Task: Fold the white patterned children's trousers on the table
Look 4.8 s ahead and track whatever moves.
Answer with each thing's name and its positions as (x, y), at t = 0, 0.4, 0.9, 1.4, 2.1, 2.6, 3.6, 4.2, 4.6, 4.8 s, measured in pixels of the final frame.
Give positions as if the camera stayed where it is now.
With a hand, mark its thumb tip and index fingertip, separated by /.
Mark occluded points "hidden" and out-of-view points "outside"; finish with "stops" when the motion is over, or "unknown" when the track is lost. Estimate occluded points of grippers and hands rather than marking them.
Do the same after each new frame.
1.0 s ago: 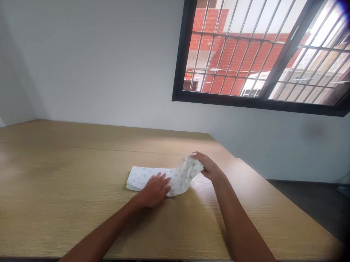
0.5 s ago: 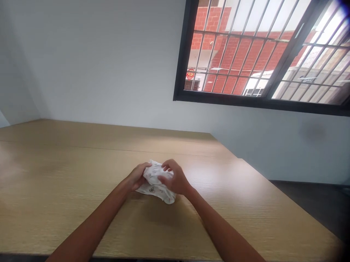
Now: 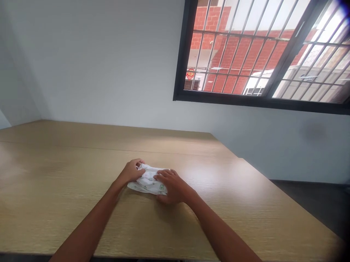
white patterned children's trousers: (149, 180) (149, 179) (153, 178) (161, 179) (160, 179) (158, 178) (163, 179) (158, 180) (159, 173) (159, 172)
left hand: (143, 170)/(146, 165) (139, 170)/(142, 166) (142, 171)/(145, 167) (157, 174)/(161, 172) (161, 180)/(159, 169) (161, 180)/(157, 168) (156, 179)/(155, 168) (156, 185)/(158, 176) (156, 189)/(160, 180) (155, 185)/(156, 181)
right hand: (159, 198)/(153, 179) (164, 195)/(156, 177) (170, 192)/(164, 179) (163, 170)/(160, 169) (161, 174)/(166, 166) (161, 173)/(166, 162) (170, 172)/(173, 162) (169, 185)/(167, 177) (166, 193)/(161, 179) (170, 191)/(161, 179)

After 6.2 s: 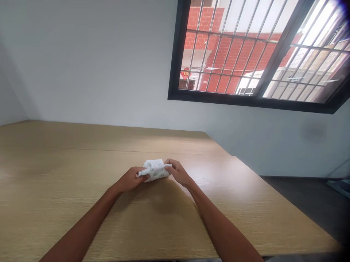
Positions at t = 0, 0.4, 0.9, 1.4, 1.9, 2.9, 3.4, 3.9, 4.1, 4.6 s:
white patterned children's trousers: (154, 170) (154, 170) (156, 173) (156, 178) (154, 185) (153, 183) (151, 183) (158, 181) (156, 180) (154, 178)
left hand: (150, 175)/(148, 180) (150, 169)/(149, 169) (149, 172)/(145, 162) (149, 173)/(150, 170) (153, 175)/(156, 177) (149, 173)/(152, 170) (148, 173)/(152, 168) (156, 176)/(161, 171) (156, 177)/(157, 170) (149, 172)/(146, 163)
right hand: (165, 167)/(165, 169) (162, 169)/(160, 170) (166, 171)/(166, 167) (163, 171)/(163, 171) (156, 172)/(155, 167) (156, 172)/(159, 163) (153, 174)/(156, 165) (158, 172)/(159, 166) (158, 170)/(159, 166) (161, 168)/(160, 170)

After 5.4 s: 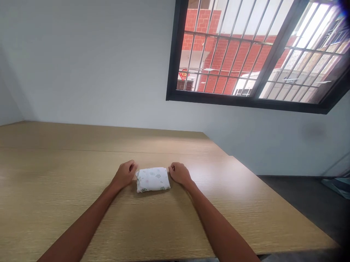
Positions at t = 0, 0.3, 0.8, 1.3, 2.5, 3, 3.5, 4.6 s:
white patterned children's trousers: (153, 180) (153, 179) (154, 189) (150, 216) (160, 247) (153, 221) (156, 194) (157, 188)
left hand: (137, 164)/(132, 171) (145, 169)/(146, 170) (152, 194)/(150, 183) (145, 208)/(149, 199) (127, 229)/(157, 225) (122, 209)/(127, 208) (144, 167)/(145, 165) (152, 189)/(152, 171)
right hand: (171, 167)/(171, 172) (171, 169)/(172, 174) (164, 173)/(159, 178) (158, 200)/(158, 199) (187, 249)/(154, 245) (170, 186)/(170, 177) (172, 158)/(174, 155) (165, 177)/(164, 168)

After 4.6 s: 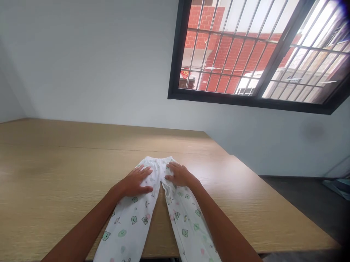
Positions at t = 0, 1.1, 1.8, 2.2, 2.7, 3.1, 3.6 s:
left hand: (153, 187)/(154, 170) (154, 180)/(155, 169) (146, 172)/(148, 170) (149, 179)/(153, 169) (150, 181)/(150, 168) (159, 190)/(164, 179) (159, 191)/(165, 179)
right hand: (166, 176)/(165, 166) (165, 174)/(163, 166) (164, 167)/(163, 169) (169, 169)/(165, 166) (167, 177)/(165, 171) (165, 174)/(164, 169) (166, 175)/(164, 176)

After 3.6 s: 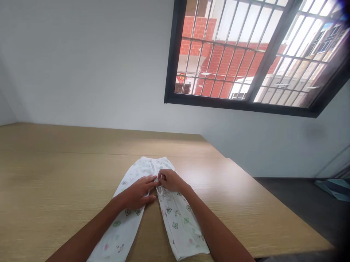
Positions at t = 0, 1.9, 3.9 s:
left hand: (155, 196)/(161, 183) (167, 246)/(165, 247) (147, 220)/(148, 211)
right hand: (162, 179)/(161, 180) (167, 172)/(166, 176) (174, 168)/(170, 162)

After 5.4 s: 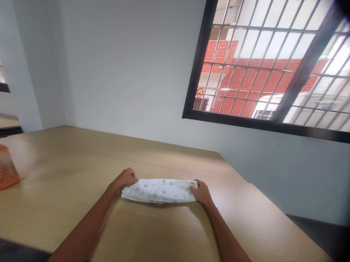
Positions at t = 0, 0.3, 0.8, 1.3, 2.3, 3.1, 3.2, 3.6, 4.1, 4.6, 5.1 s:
right hand: (195, 186)/(194, 188) (197, 183)/(198, 186) (194, 179)/(194, 183) (195, 180)/(196, 183) (195, 179)/(196, 183) (165, 193)/(165, 194) (165, 192)/(168, 199) (160, 193)/(161, 181) (168, 190)/(170, 182) (180, 186)/(185, 180) (163, 188)/(163, 176)

